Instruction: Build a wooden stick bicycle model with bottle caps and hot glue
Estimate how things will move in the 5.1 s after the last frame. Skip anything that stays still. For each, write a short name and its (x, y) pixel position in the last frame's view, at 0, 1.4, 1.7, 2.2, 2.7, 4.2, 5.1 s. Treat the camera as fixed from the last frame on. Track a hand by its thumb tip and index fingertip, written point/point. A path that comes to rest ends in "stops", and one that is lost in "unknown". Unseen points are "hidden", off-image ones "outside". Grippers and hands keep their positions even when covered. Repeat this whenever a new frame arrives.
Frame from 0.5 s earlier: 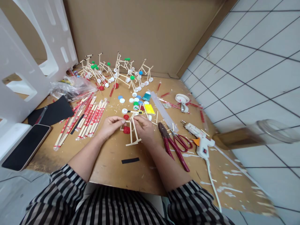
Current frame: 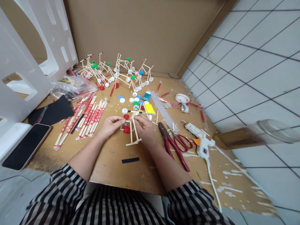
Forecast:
wooden stick bicycle model with red cap wheels: (132, 128) (132, 128) (132, 128) (132, 127) (131, 127) (128, 121) (129, 121)
left hand: (129, 120)/(126, 122) (128, 120)/(126, 122) (128, 119)/(126, 122) (128, 119)/(126, 121) (129, 118)/(126, 121) (123, 116)/(122, 116) (125, 118)/(124, 118)

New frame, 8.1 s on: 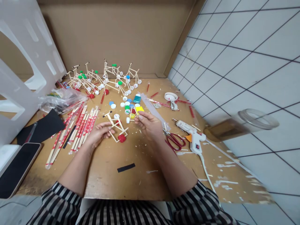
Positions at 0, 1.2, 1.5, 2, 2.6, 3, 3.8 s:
right hand: (136, 115)/(138, 112) (149, 109)/(145, 116) (131, 123)/(130, 117) (121, 130)/(119, 123) (123, 126)/(122, 124) (123, 126)/(123, 124) (126, 129)/(125, 130)

